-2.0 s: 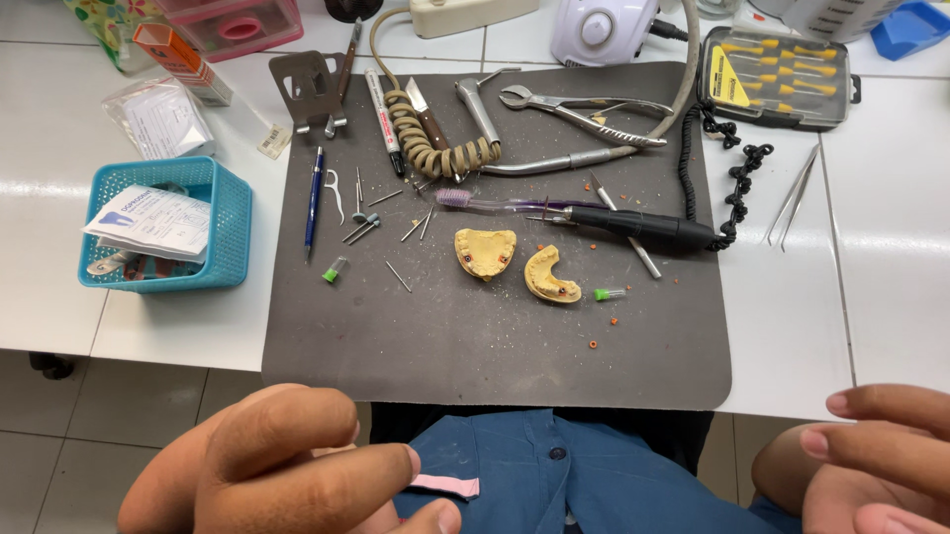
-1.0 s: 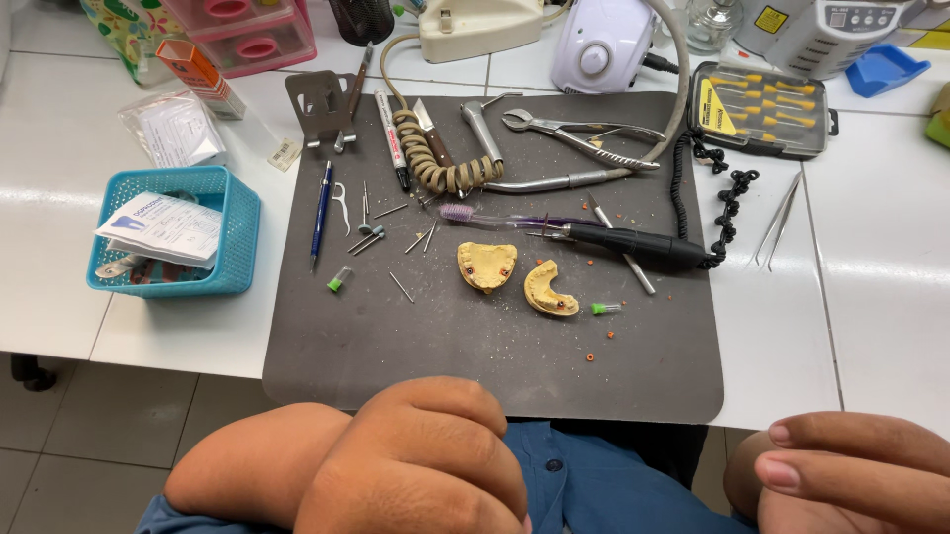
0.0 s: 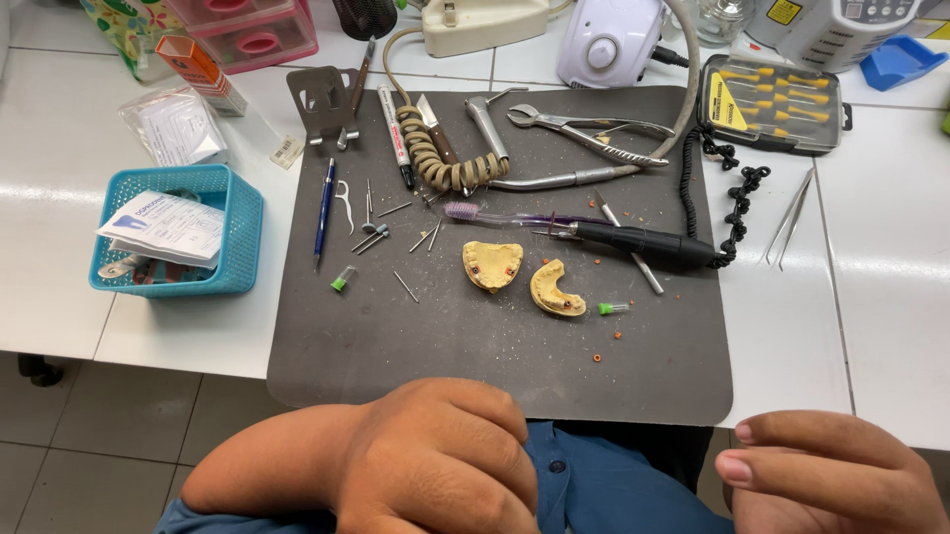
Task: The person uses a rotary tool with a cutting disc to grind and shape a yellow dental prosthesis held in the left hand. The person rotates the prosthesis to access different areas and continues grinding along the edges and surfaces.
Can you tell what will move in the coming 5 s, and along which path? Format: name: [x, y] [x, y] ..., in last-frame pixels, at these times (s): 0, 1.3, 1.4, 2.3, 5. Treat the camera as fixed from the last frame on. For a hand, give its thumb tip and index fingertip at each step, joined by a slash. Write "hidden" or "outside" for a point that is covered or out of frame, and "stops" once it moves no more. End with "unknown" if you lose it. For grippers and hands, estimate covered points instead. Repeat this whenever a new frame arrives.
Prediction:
left hand: outside/[477, 533] [475, 310]/[529, 274] [477, 309]/[533, 272] [547, 333]/[634, 250] [603, 228]/[586, 189]
right hand: [724, 478]/[748, 445] [619, 284]/[623, 164] [629, 286]/[626, 151] [712, 59]/[620, 89] [603, 250]/[540, 91]

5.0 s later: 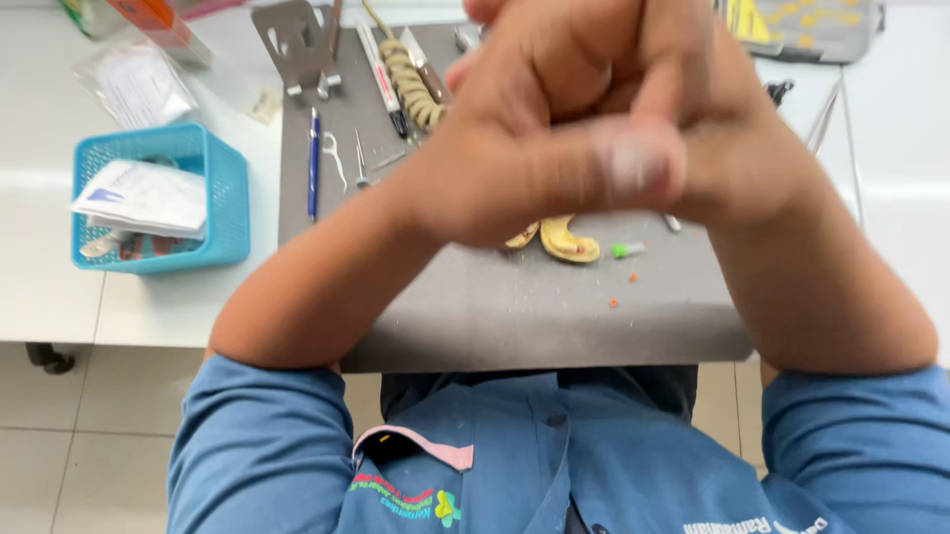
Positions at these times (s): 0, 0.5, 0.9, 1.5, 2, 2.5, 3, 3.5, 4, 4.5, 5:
yellow full-palate dental cast: [521, 236] [521, 236] [521, 236] [521, 236] [521, 236] [521, 236] [515, 199] [546, 138] [556, 149] [565, 146] [565, 157]
black rotary tool with cutting disc: [656, 169] [656, 169] [656, 169] [656, 169] [656, 169] [656, 169] [622, 156] [656, 114] [672, 103] [662, 122] [647, 179]
dark gray work mat: [512, 260] [512, 260] [512, 260] [552, 182] [549, 179] [513, 167] stops
left hand: [629, 150]/[607, 107] [620, 327]/[602, 317] [490, 20]/[499, 9] [449, 16]/outside outside [537, 162]/[543, 108] [498, 232]/[516, 179] [526, 170]/[531, 159] [523, 185]/[532, 176] [532, 209]/[531, 171] [541, 229]/[551, 160]
right hand: [644, 165]/outside [561, 331]/[531, 260] [636, 14]/[633, 2] [629, 1]/outside [646, 5]/outside [598, 155]/[601, 112] [592, 169]/[597, 144] [628, 133]/[640, 107] [634, 131]/[656, 117] [624, 152]/[638, 137] [569, 253]/[625, 199]

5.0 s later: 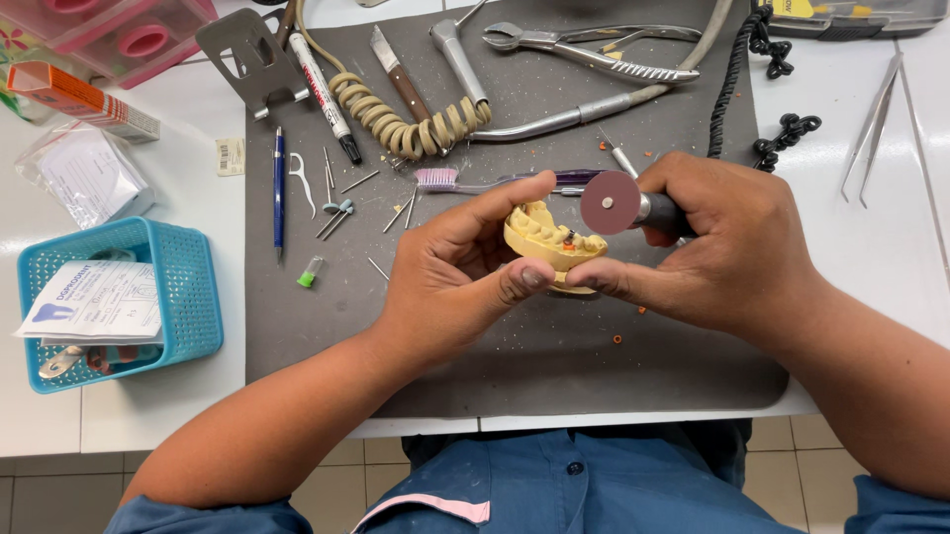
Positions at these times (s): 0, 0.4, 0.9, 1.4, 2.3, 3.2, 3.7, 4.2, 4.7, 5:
black rotary tool with cutting disc: [663, 214] [686, 220] [651, 224] [652, 222] [648, 241] stops
left hand: [543, 273]/[546, 185] [536, 264]/[539, 192] [534, 260]/[533, 189] [538, 267]/[532, 187] [535, 279]/[514, 224] [541, 272]/[520, 218] [541, 276]/[516, 234] [543, 276]/[519, 230] stops
right hand: [580, 289]/[639, 218] [593, 289]/[659, 245] [579, 293]/[634, 239] [569, 285]/[642, 244] [574, 294]/[615, 250] [578, 290]/[605, 232] [578, 288]/[618, 243] [576, 289]/[625, 249] [577, 289]/[615, 241] [575, 287]/[611, 235]

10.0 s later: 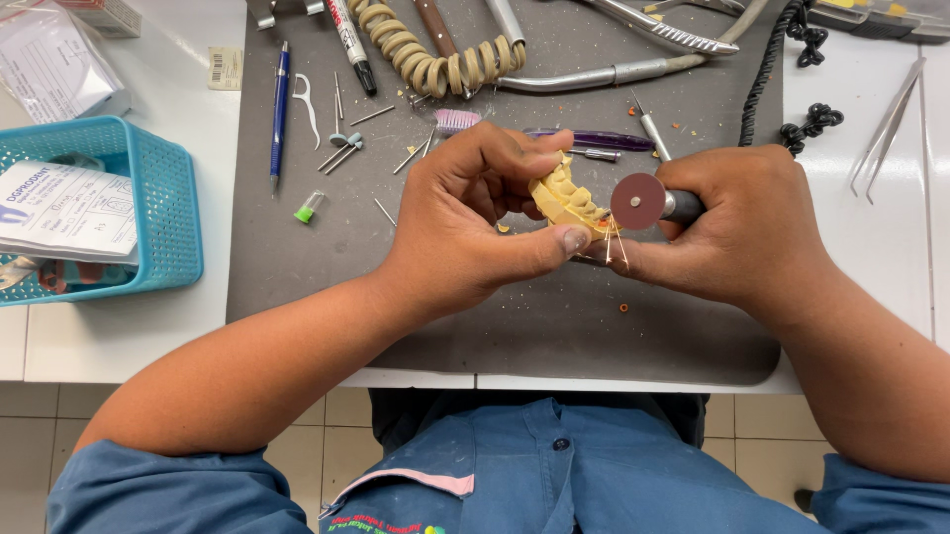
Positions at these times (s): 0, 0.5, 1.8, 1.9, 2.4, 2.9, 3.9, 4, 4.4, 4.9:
left hand: [571, 235]/[552, 176] [568, 234]/[547, 181] [567, 240]/[544, 190] [567, 240]/[544, 190] [568, 240]/[545, 191] [568, 252]/[544, 198] [564, 261]/[541, 203] stops
right hand: [597, 253]/[647, 216] [596, 250]/[635, 209] [594, 256]/[632, 206] [595, 257]/[634, 209] [596, 256]/[637, 210] [597, 251]/[663, 226] [592, 256]/[665, 238] stops

